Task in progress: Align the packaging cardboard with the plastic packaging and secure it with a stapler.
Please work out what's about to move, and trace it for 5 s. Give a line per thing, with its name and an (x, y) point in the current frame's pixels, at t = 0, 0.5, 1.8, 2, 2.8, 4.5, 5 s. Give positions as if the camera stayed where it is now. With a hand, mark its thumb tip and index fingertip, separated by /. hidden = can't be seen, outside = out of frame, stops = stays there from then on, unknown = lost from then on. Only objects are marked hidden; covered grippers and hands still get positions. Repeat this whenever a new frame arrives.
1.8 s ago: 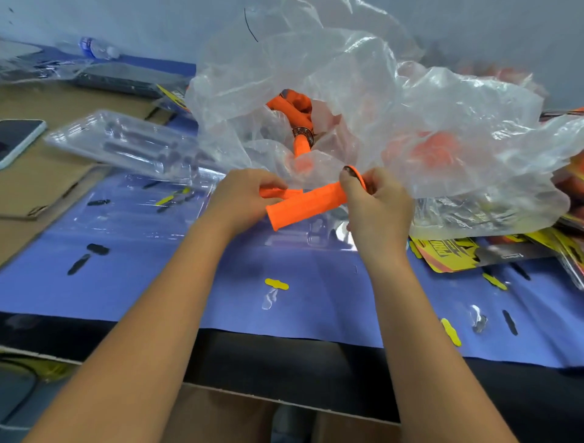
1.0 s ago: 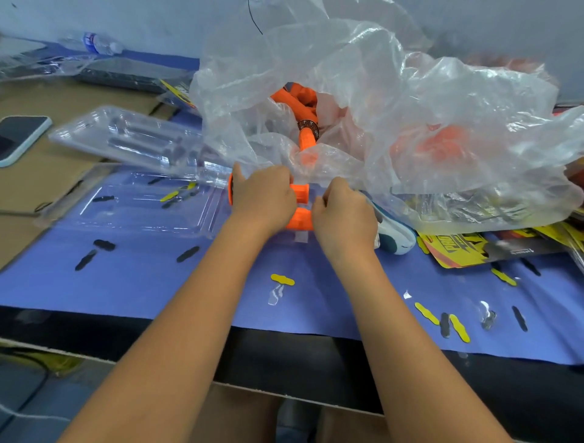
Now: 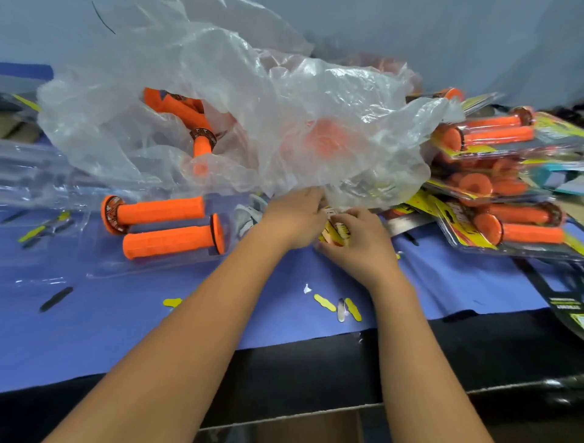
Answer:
black and yellow packaging card: (365, 222) (371, 209) (364, 225) (355, 220) (349, 217) hidden (249, 76)
black and yellow packaging card: hidden hidden hidden hidden hidden (372, 238) (328, 280)
left hand: (319, 208)/(323, 203) (314, 196)/(322, 169) (332, 222)/(338, 225) (324, 215)/(328, 218) (335, 215)/(333, 214) (359, 271)/(364, 246) (230, 201)/(250, 183)
right hand: (317, 240)/(327, 223) (359, 224)/(356, 236) (337, 228)/(354, 234) (354, 213)/(357, 234) (344, 224)/(349, 225) unknown

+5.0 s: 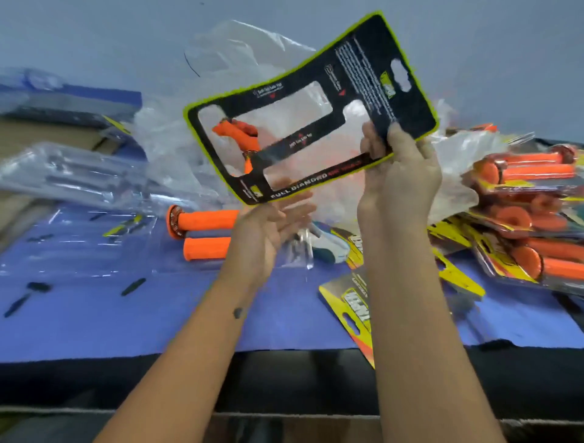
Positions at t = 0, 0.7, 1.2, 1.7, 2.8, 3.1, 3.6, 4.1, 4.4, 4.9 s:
orange handlebar grip: (212, 248) (212, 248) (212, 248) (212, 248) (212, 248) (212, 248) (236, 241) (239, 236) (249, 224) (248, 224)
orange handlebar grip: (204, 220) (204, 220) (204, 220) (204, 220) (204, 220) (204, 220) (217, 213) (220, 203) (237, 192) (236, 197)
clear plastic clamshell package: (219, 239) (219, 239) (219, 239) (219, 239) (219, 239) (219, 239) (231, 231) (237, 223) (256, 213) (251, 216)
black and yellow packaging card: (310, 114) (221, 211) (227, 224) (231, 238) (239, 231) (239, 231) (233, 230) (242, 217) (262, 208) (259, 211)
black and yellow packaging card: (374, 297) (374, 297) (374, 297) (374, 297) (397, 277) (398, 285) stops
left hand: (281, 216)/(301, 202) (140, 195)/(138, 200) (161, 217)/(163, 216) (164, 207)/(165, 225) (232, 211)/(234, 203) (225, 210)/(222, 200) (219, 208)/(222, 200) (262, 249)/(243, 189) (186, 211)/(147, 189) (148, 215)/(111, 197)
right hand: (383, 130)/(388, 123) (269, 234)/(269, 225) (273, 213)/(269, 218) (283, 213)/(281, 223) (345, 238)/(365, 242) (335, 199)/(333, 224) (273, 233)/(273, 220) (284, 230)/(290, 206) (297, 223)/(309, 203) (300, 220)/(301, 207)

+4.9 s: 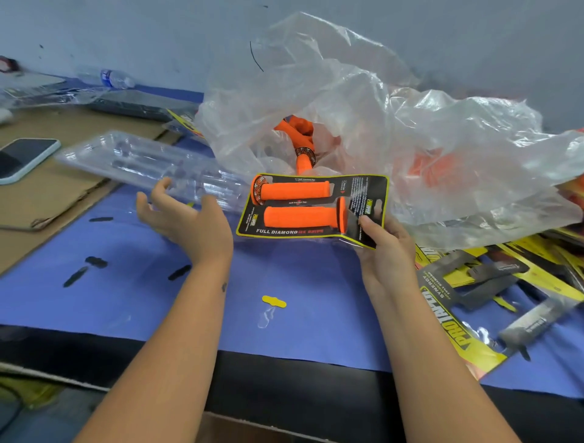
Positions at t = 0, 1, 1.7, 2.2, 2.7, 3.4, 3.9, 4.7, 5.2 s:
orange handlebar grip: (305, 217) (310, 177) (286, 180) (302, 155) (309, 164) (297, 155) (276, 158) (278, 157) (294, 164)
orange handlebar grip: (291, 190) hidden (316, 205) (322, 189) (321, 195) (312, 191) (296, 188) (297, 189) (303, 198)
clear plastic clamshell package: (310, 208) (300, 178) (299, 182) (314, 165) (318, 167) (313, 150) (292, 154) (298, 151) (309, 162)
black and yellow packaging card: (313, 207) (300, 178) (299, 180) (314, 163) (317, 165) (312, 148) (292, 152) (297, 149) (309, 160)
teal and white stapler: (383, 233) (383, 233) (383, 233) (383, 233) (383, 233) (383, 233) (352, 233) (337, 236) (325, 251)
left hand: (203, 201)/(171, 180) (270, 193)/(283, 173) (257, 183)/(270, 192) (299, 198)/(302, 199) (301, 200)/(310, 208) (290, 196)/(295, 199) (280, 194)/(283, 195) (280, 194)/(285, 193) (285, 197)/(288, 202)
right hand: (357, 221)/(361, 207) (381, 204)/(355, 201) (327, 225)/(322, 230) (326, 213)/(324, 224) (321, 222)/(321, 236) (339, 218)/(331, 230) (333, 237)/(362, 222) (341, 216)/(318, 219) (305, 230)/(310, 237)

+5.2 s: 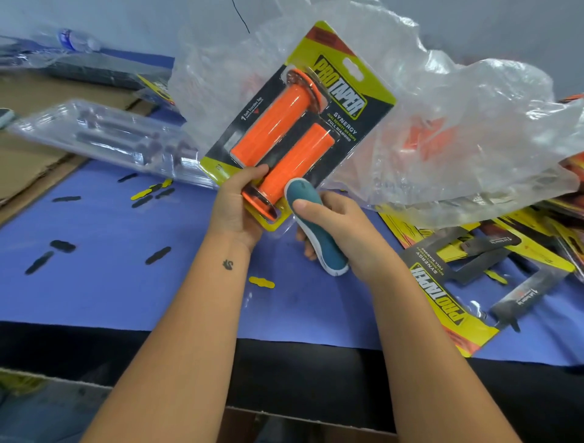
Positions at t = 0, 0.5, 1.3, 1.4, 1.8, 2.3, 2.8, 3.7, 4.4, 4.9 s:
orange handlebar grip: (278, 120) (281, 129) (307, 116) (308, 116) (311, 115) (318, 117) (316, 121) (294, 120) (247, 137) (301, 165)
orange handlebar grip: (291, 168) (292, 173) (303, 159) (304, 158) (307, 157) (310, 158) (310, 158) (271, 146) (211, 158) (258, 153)
clear plastic clamshell package: (297, 128) (300, 139) (319, 133) (321, 133) (324, 133) (330, 134) (328, 135) (302, 140) (254, 163) (287, 187)
black and yellow packaging card: (297, 126) (300, 137) (319, 132) (321, 132) (324, 132) (330, 133) (328, 134) (302, 138) (254, 161) (287, 185)
teal and white stapler: (316, 227) (311, 238) (304, 227) (305, 225) (305, 224) (305, 222) (305, 225) (323, 215) (378, 230) (365, 213)
left hand: (271, 169)/(275, 174) (271, 170)/(274, 169) (250, 153)/(265, 150) (247, 150)/(270, 148) (251, 162)/(277, 157) (259, 149)/(280, 153) (295, 168)/(278, 156) (252, 168)/(257, 168) (224, 175)/(237, 158) (248, 178)/(272, 183)
right hand: (294, 204)/(299, 212) (284, 203)/(292, 227) (289, 186)/(289, 214) (289, 184)/(288, 213) (292, 183)/(288, 211) (291, 181)/(287, 211) (290, 181)/(286, 213) (326, 175)/(305, 193) (402, 185)/(327, 208) unknown

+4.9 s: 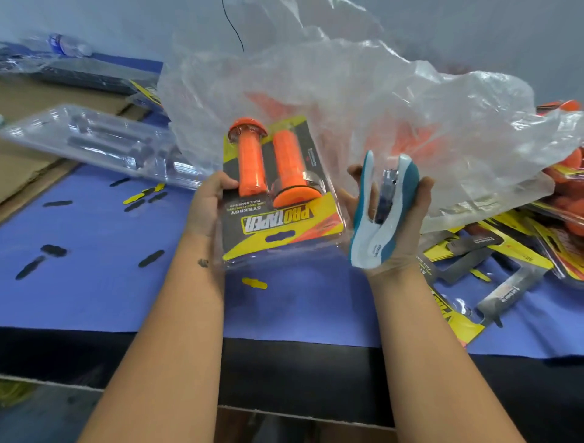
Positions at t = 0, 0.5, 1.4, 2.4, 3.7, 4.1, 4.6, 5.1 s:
orange handlebar grip: (292, 169) (314, 149) (280, 150) (277, 152) (281, 158) stops
orange handlebar grip: (250, 157) (293, 104) (284, 119) (281, 128) (279, 136) (280, 137) (283, 140) (284, 140)
clear plastic clamshell package: (278, 190) (286, 153) (270, 146) (266, 151) (264, 152) (265, 153) stops
black and yellow packaging card: (278, 188) (286, 151) (270, 143) (266, 149) (264, 150) (265, 151) stops
teal and white stapler: (352, 215) (342, 201) (327, 207) (275, 222) (253, 200) (255, 201) (259, 203) (261, 212)
left hand: (241, 182)/(264, 186) (187, 139)/(260, 121) (241, 178)/(234, 175) (239, 173)/(230, 172) (219, 167)/(222, 179) (221, 166)/(213, 186) (240, 155)/(236, 186) (254, 154)/(242, 193)

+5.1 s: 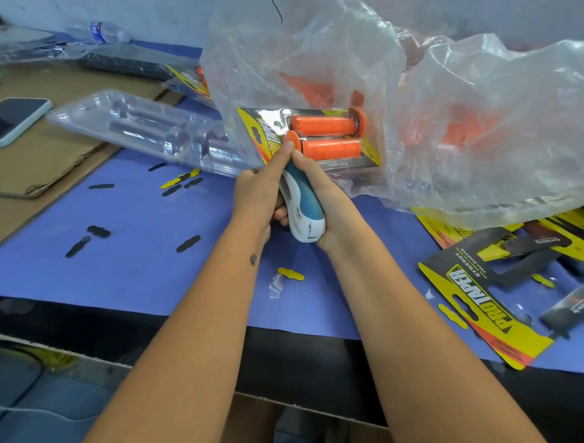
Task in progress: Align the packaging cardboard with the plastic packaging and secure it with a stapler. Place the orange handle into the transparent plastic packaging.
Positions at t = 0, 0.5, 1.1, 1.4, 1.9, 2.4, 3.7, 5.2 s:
orange handlebar grip: (325, 148) (326, 148) (324, 146) (326, 151) (329, 151) (322, 154) (377, 137) hidden
orange handlebar grip: (328, 125) (329, 124) (329, 122) (331, 126) (330, 128) (328, 128) (331, 110) hidden
clear plastic clamshell package: (309, 142) (311, 137) (309, 134) (310, 137) (311, 142) (308, 144) (348, 162) hidden
black and yellow packaging card: (309, 140) (311, 135) (309, 132) (310, 135) (311, 140) (308, 142) (349, 160) hidden
teal and white stapler: (303, 201) (306, 201) (300, 202) (298, 205) (304, 200) (321, 233) (324, 268) (276, 240)
left hand: (295, 140)/(281, 181) (291, 140)/(277, 177) (287, 139)/(281, 170) (313, 143)/(295, 163) (261, 146)/(278, 162) (284, 171)/(279, 166) (295, 141)/(306, 145) (237, 165)/(256, 157)
right hand: (288, 154)/(275, 181) (291, 154)/(281, 175) (288, 146)/(275, 158) (283, 143)/(276, 168) (291, 149)/(276, 167) (288, 193)/(291, 220) (392, 153)/(391, 161) (266, 247)/(256, 208)

